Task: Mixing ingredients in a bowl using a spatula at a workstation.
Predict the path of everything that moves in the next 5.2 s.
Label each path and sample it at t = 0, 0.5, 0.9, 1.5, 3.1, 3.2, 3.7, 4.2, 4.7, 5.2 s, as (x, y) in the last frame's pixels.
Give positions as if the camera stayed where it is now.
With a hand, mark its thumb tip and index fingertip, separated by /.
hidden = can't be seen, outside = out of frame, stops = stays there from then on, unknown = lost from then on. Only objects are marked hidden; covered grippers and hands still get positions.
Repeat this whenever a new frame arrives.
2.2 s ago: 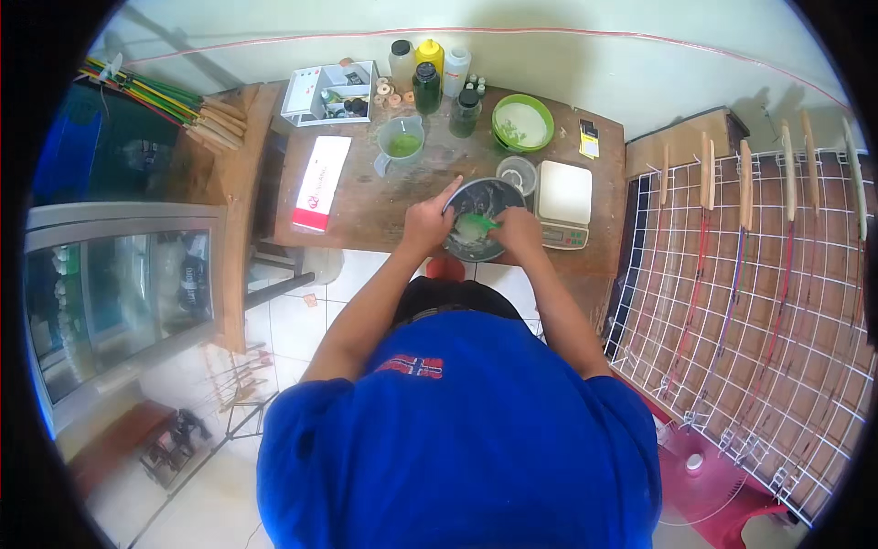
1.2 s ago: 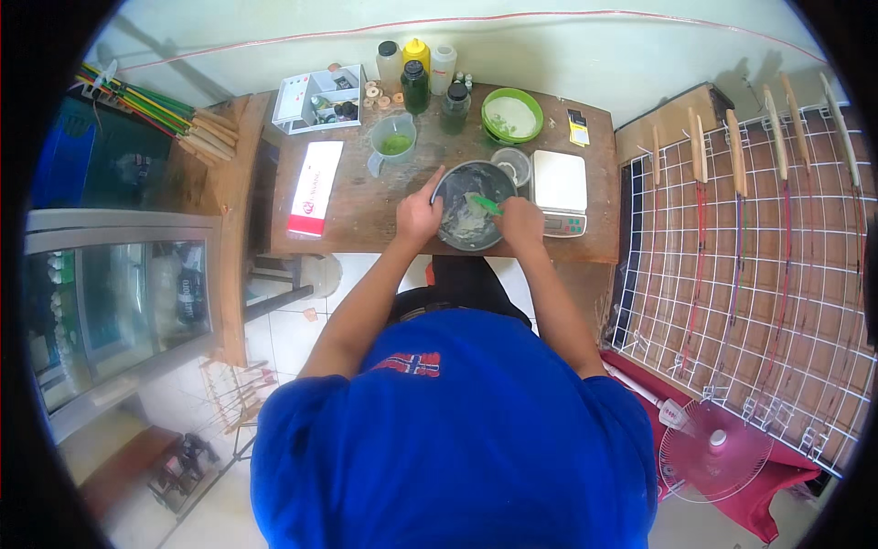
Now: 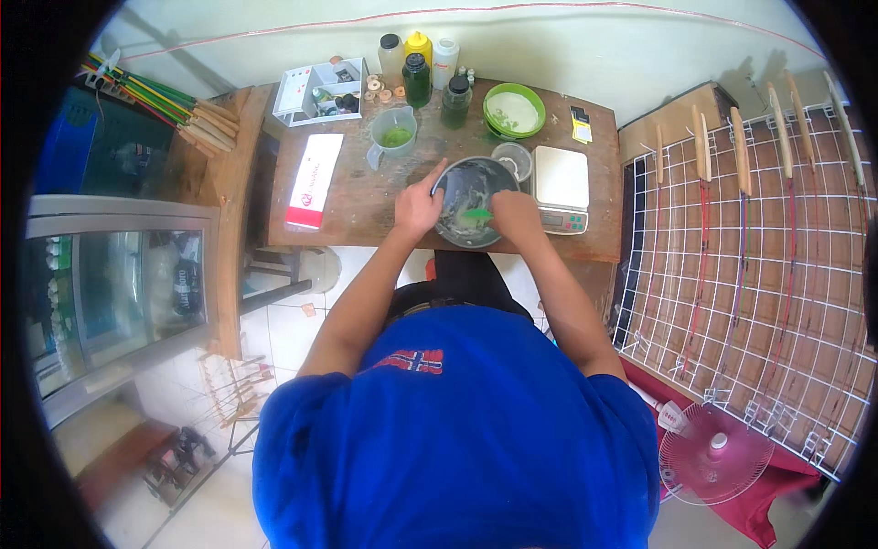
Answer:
green plastic spatula: (481, 214) (489, 194) (484, 215) (490, 194) (482, 201) (480, 209) (468, 196) (482, 200) (487, 190) (460, 198)
right hand: (502, 206)/(503, 210) (505, 198)/(506, 200) (504, 208)/(505, 210) (502, 206)/(502, 194) (498, 219)/(499, 211) (496, 222)/(496, 213) (488, 210)/(487, 202) (495, 216)/(494, 205) (502, 202)/(502, 191) (480, 213)/(479, 205)

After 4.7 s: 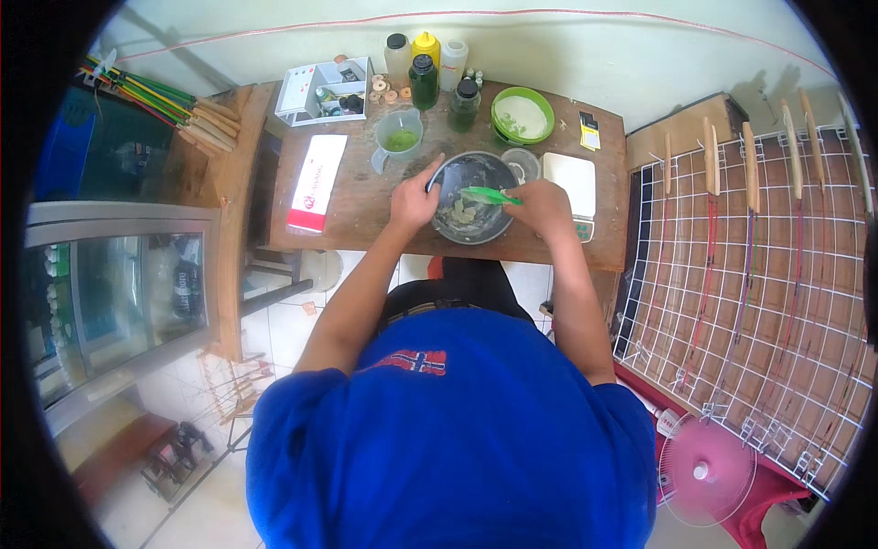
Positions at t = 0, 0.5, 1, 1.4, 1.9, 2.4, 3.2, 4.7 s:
gray metal mixing bowl: (473, 198) (481, 206) (478, 211) (484, 214) (483, 213) (486, 213) (483, 213) (480, 200)
green plastic spatula: (494, 196) (466, 203) (479, 217) (483, 201) (482, 219) (476, 218) (485, 215) (500, 216)
left hand: (436, 186)/(442, 155) (443, 192)/(454, 161) (445, 195)/(457, 163) (451, 197)/(464, 166) (453, 197)/(468, 166) (454, 197)/(469, 165) (451, 198)/(465, 165) (442, 196)/(441, 164)
right hand: (509, 210)/(509, 198) (486, 219)/(485, 211) (496, 220)/(497, 215) (499, 218)/(500, 210) (502, 221)/(500, 214) (499, 220)/(499, 216) (508, 220)/(507, 215) (517, 229)/(514, 215)

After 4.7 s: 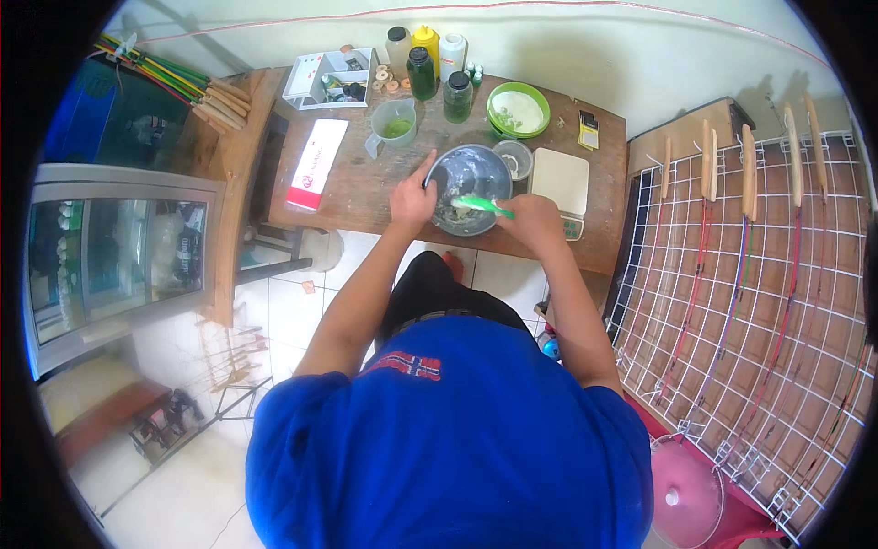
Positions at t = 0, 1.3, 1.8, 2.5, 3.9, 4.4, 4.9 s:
gray metal mixing bowl: (468, 189) (474, 195) (475, 197) hidden (478, 203) (484, 203) (485, 202)
green plastic spatula: (486, 206) (467, 212) (478, 216) (471, 217) (491, 193) (482, 209) (492, 197)
right hand: (501, 220)/(500, 207) (484, 210)/(486, 208) (495, 217)/(498, 211) (486, 223)/(492, 214) (507, 203)/(509, 201) (499, 215)/(504, 210) (501, 215)/(505, 206)

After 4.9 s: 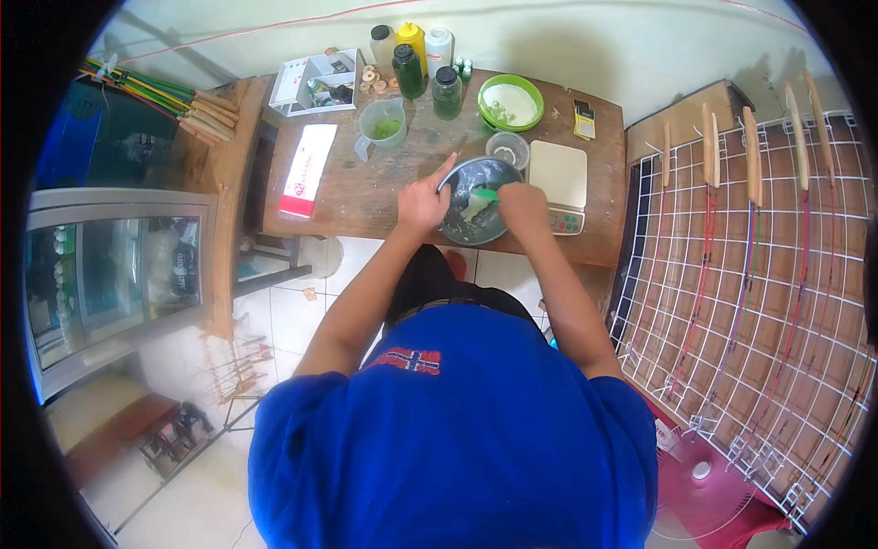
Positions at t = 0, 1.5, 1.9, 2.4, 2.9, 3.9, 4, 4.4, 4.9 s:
gray metal mixing bowl: (480, 200) (453, 185) (450, 179) stops
green plastic spatula: (487, 195) (479, 202) (480, 199) (492, 193) (487, 190) (541, 143) stops
small clear plastic cup: (506, 152) (506, 152) (506, 152) (506, 152) (506, 152) (505, 160) (505, 159) (506, 150) (483, 144)
left hand: (443, 188)/(454, 155) (412, 180)/(411, 158) (409, 175)/(407, 155) (412, 172)/(409, 151) (425, 161)/(395, 153) (484, 147)/(482, 148) (484, 145)/(481, 146) (489, 132)/(490, 127) (459, 144)/(448, 104)
right hand: (497, 212)/(500, 203) (498, 223)/(494, 205) (500, 220)/(496, 201) (506, 209)/(507, 192) (503, 200)/(503, 190) (550, 162)/(548, 160) (551, 162)/(549, 160) (559, 165)/(557, 160) (553, 168)/(553, 159)

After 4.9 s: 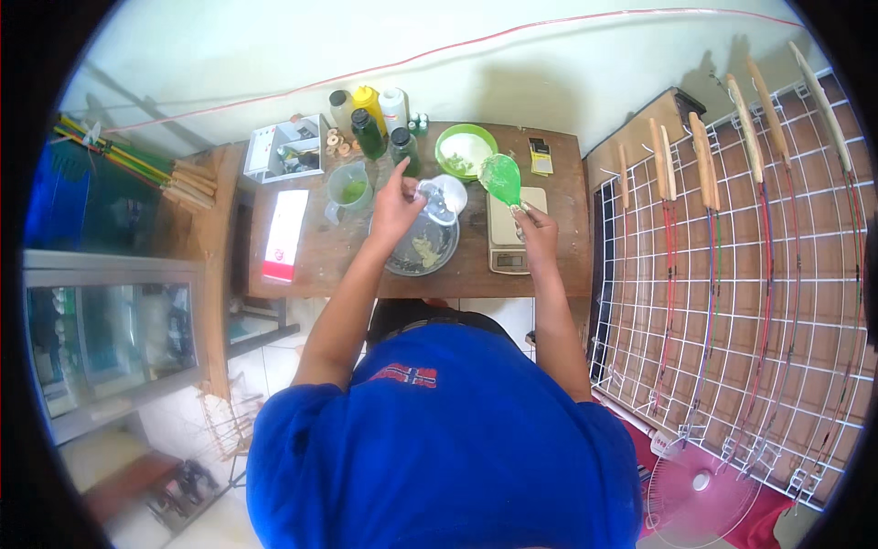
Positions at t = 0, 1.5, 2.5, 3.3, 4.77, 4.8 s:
green plastic spatula: (505, 187) (467, 208) (464, 209) (507, 188) (462, 182) (455, 186)
small clear plastic cup: (443, 198) (424, 235) (420, 236) (444, 197) (466, 201) (466, 201)
left hand: (422, 199)/(408, 162) (403, 247)/(404, 230) (402, 243)/(392, 222) (429, 198)/(416, 189) (385, 225)/(370, 208) (381, 229)/(362, 212)
right hand: (512, 211)/(512, 202) (477, 231)/(479, 222) (475, 232)/(477, 222) (512, 216)/(509, 210) (478, 201)/(478, 197) (473, 205)/(474, 200)

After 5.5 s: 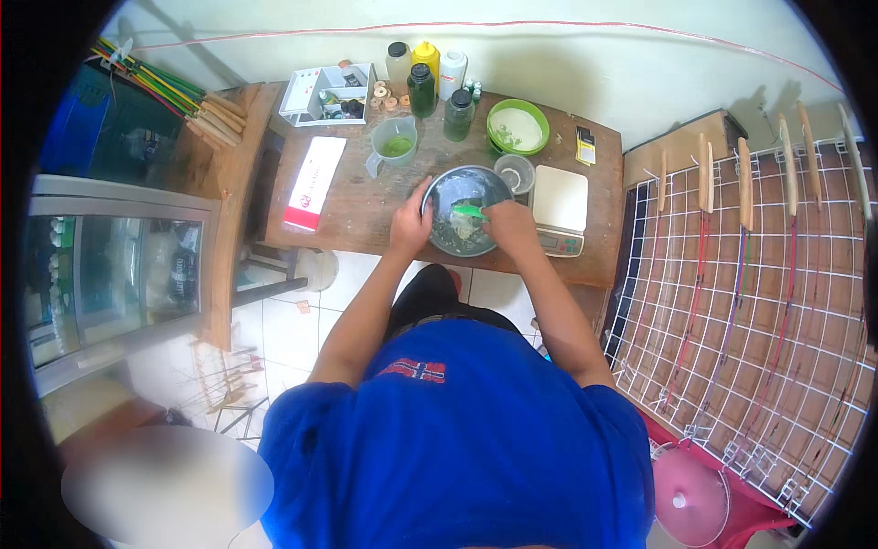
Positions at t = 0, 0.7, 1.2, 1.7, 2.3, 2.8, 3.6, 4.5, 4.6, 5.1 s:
gray metal mixing bowl: (468, 210) (475, 215) (477, 217) (477, 218) (476, 217) (473, 212) (477, 216) (478, 215) (474, 215) (482, 222)
green plastic spatula: (472, 211) (475, 216) (479, 223) (476, 232) (475, 231) (477, 231) (478, 226) (462, 225) (470, 237) (482, 212)
left hand: (430, 202)/(428, 177) (434, 205)/(439, 176) (436, 208)/(443, 180) (437, 207)/(443, 179) (437, 206)/(443, 177) (435, 200)/(440, 173) (441, 203)/(450, 174) (438, 202)/(447, 175) (435, 203)/(443, 176) (447, 205)/(458, 178)
right hand: (488, 224)/(490, 218) (489, 231)/(490, 222) (494, 235)/(497, 228) (490, 240)/(494, 231) (491, 249)/(491, 237) (491, 246)/(492, 233) (489, 238)/(492, 231) (479, 236)/(482, 224) (483, 244)/(483, 234) (496, 232)/(499, 225)

